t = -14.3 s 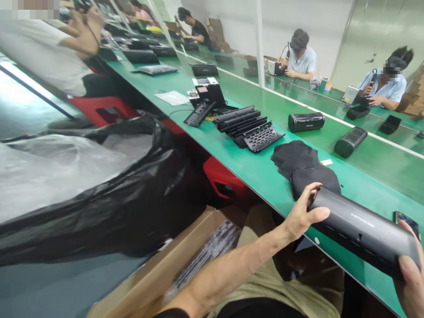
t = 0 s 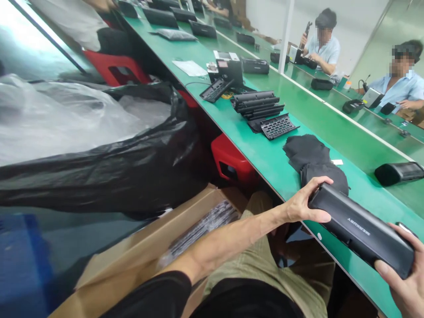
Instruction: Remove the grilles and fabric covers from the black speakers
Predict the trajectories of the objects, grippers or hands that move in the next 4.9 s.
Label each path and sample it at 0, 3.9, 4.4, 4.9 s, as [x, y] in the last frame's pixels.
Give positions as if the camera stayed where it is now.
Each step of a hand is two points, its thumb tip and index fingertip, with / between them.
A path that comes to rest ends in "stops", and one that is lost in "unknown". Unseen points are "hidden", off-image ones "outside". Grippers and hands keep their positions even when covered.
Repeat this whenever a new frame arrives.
curved black perforated grille: [278, 127] [275, 128] [329, 221] [335, 228]
black fabric cover: [326, 176] [326, 176] [343, 214] [349, 229]
left hand: [332, 227]/[333, 185] [265, 118]/[263, 117] [315, 208]/[308, 210] [320, 209]/[313, 211]

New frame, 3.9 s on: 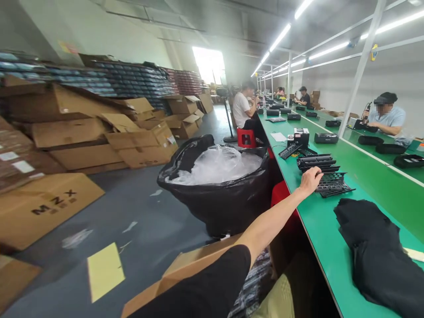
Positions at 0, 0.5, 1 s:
curved black perforated grille: [331, 184] outside outside
black fabric cover: [391, 276] outside outside
left hand: [324, 174]/[322, 173] outside outside

